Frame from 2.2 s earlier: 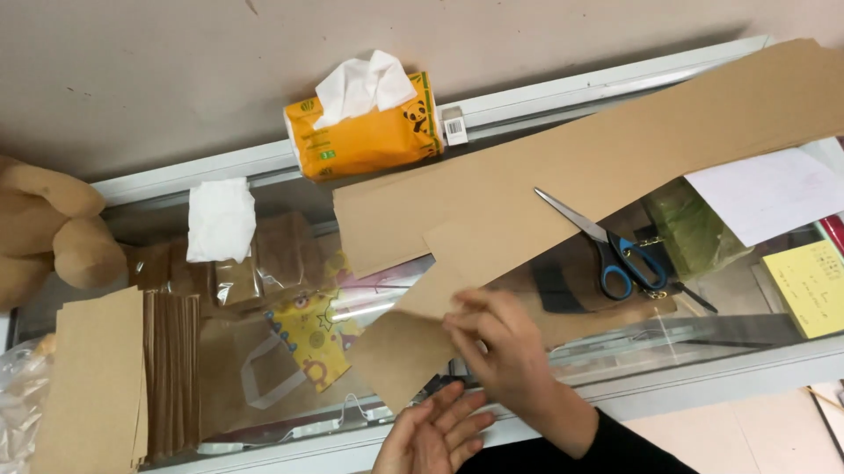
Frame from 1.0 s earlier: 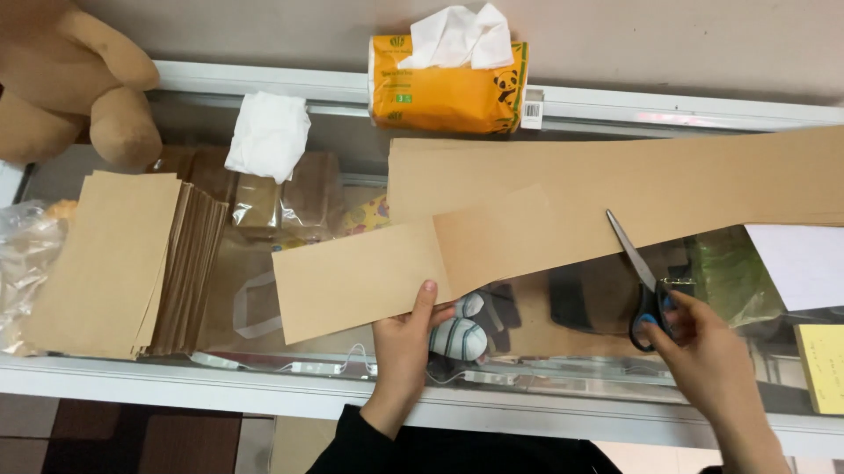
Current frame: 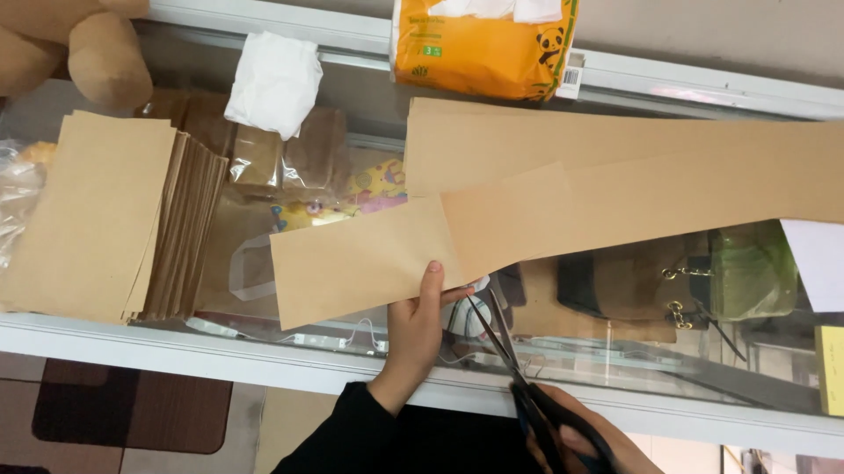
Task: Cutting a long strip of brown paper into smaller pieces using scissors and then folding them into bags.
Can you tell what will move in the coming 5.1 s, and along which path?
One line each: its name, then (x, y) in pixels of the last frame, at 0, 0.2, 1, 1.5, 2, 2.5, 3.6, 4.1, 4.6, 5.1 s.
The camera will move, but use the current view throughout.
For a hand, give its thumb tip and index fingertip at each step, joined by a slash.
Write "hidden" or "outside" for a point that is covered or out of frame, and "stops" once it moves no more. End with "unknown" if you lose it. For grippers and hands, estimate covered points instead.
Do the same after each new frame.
black and blue scissors: (524, 388) (502, 368) (475, 336) (476, 339) (476, 340) (472, 332) (467, 329) (466, 316) (465, 316) (467, 303)
left hand: (439, 264)/(455, 306) (437, 266)/(463, 282) (435, 268)/(458, 288) (433, 268)/(455, 276) (431, 268)/(453, 273) (430, 269)/(445, 268) (428, 267)/(459, 278) (427, 270)/(439, 265) stops
right hand: (559, 419)/(515, 390) (531, 400)/(488, 369) (494, 362)/(469, 341) (488, 375)/(475, 341) (487, 381)/(475, 338) (487, 367)/(469, 335) (478, 369)/(466, 330) (478, 353)/(459, 321) (476, 353)/(459, 318) (480, 335)/(468, 334)

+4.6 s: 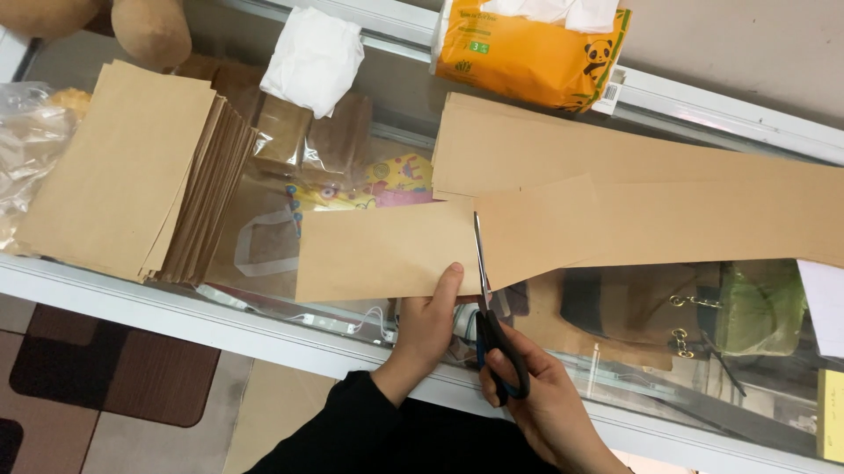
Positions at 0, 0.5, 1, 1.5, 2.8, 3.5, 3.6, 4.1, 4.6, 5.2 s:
black and blue scissors: (487, 316) (490, 303) (491, 310) (492, 293) (501, 294) (555, 311) (619, 286) (731, 287) stops
brown paper strip: (448, 245) (445, 244) (425, 248) (398, 247) (403, 251) (390, 253) (391, 252) (423, 252) (475, 245) (564, 244)
small brown paper piece: hidden hidden hidden (538, 217) (565, 246) (553, 245) (549, 243) (576, 245) (483, 243) (563, 248)
left hand: (454, 265)/(467, 266) (457, 267)/(471, 264) (454, 265)/(482, 267) (449, 269)/(474, 277) (466, 270)/(481, 275) (455, 266)/(470, 247) (458, 266)/(457, 256) (489, 277)/(473, 253) (504, 286)/(485, 253) (477, 268)/(469, 249)
right hand: (495, 354)/(477, 318) (501, 337)/(486, 334) (504, 348)/(484, 313) (508, 336)/(478, 295) (505, 325)/(484, 307) (551, 358)/(562, 306) (599, 328)/(623, 307) (683, 314)/(683, 291) (556, 243)/(554, 228) (623, 232)/(643, 209)

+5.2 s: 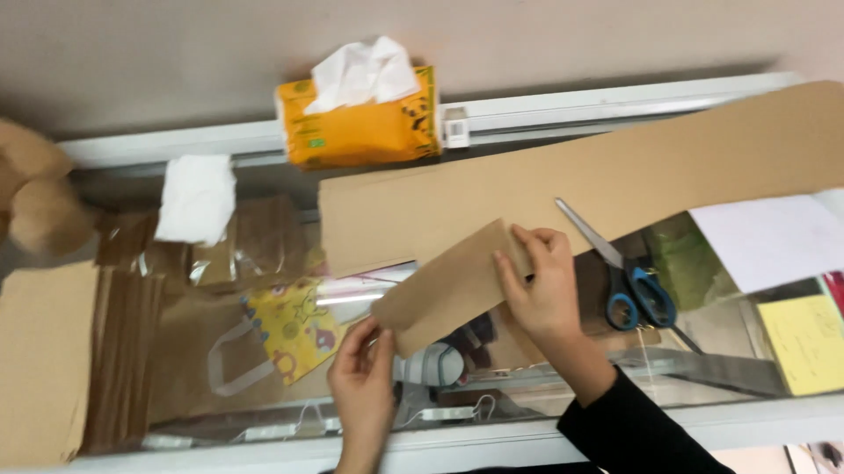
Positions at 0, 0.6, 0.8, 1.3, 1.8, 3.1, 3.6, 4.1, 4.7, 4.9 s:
brown paper strip: (451, 287) (441, 303) (344, 283) (0, 363) (10, 378) stops
small brown paper piece: (454, 290) (445, 307) (346, 287) (14, 362) (18, 400) hidden hidden hidden hidden hidden
brown paper strip: (580, 211) (580, 211) (580, 211) (580, 211) (580, 211) hidden (532, 286) (354, 347) (398, 313) (409, 330)
left hand: (387, 336)/(376, 319) (362, 329)/(364, 318) (262, 333)/(258, 325) outside (218, 374)/(213, 355) unknown
right hand: (500, 256)/(514, 228) (523, 283)/(516, 269) (521, 283)/(516, 271) (503, 283)/(495, 270) (533, 265)/(527, 259) (598, 336)/(623, 306) (575, 309)/(541, 306) (410, 435)/(405, 438) (441, 366)/(443, 399) (446, 368)/(443, 399)

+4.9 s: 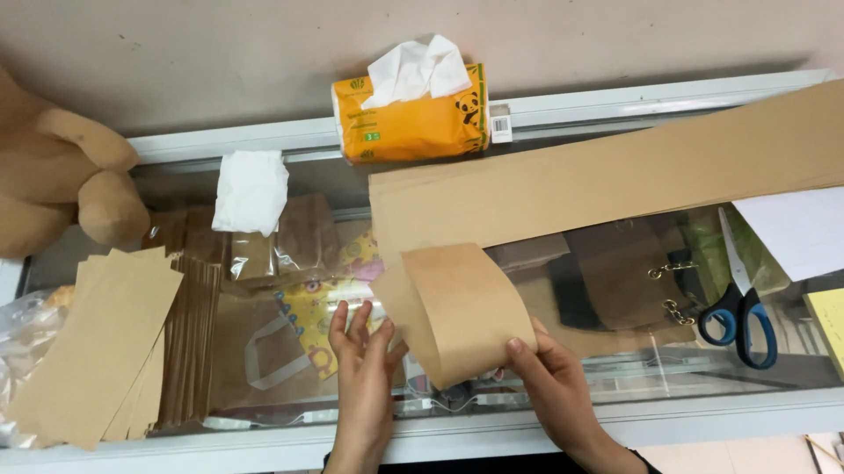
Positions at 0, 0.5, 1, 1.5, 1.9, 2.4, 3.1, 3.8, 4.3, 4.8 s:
brown paper strip: (462, 313) (420, 322) (482, 371) (489, 384) (493, 387) (497, 355) (455, 309) (460, 319) (463, 312) (464, 313)
left hand: (381, 322)/(351, 301) (398, 318)/(387, 304) (478, 354)/(456, 372) (465, 352)/(474, 351) (467, 354)/(476, 354) (448, 360)/(444, 359) (482, 319)/(473, 277) (429, 371)/(397, 304) (430, 384)/(395, 302) (434, 384)/(391, 301)
right hand: (511, 343)/(507, 374) (487, 390)/(487, 354) (501, 347)/(507, 302) (515, 344)/(509, 327) (515, 343)/(511, 321) (544, 279)/(543, 287) (513, 276)/(519, 279) (523, 277)/(527, 277) (397, 360)/(413, 354) (389, 344)/(404, 338)

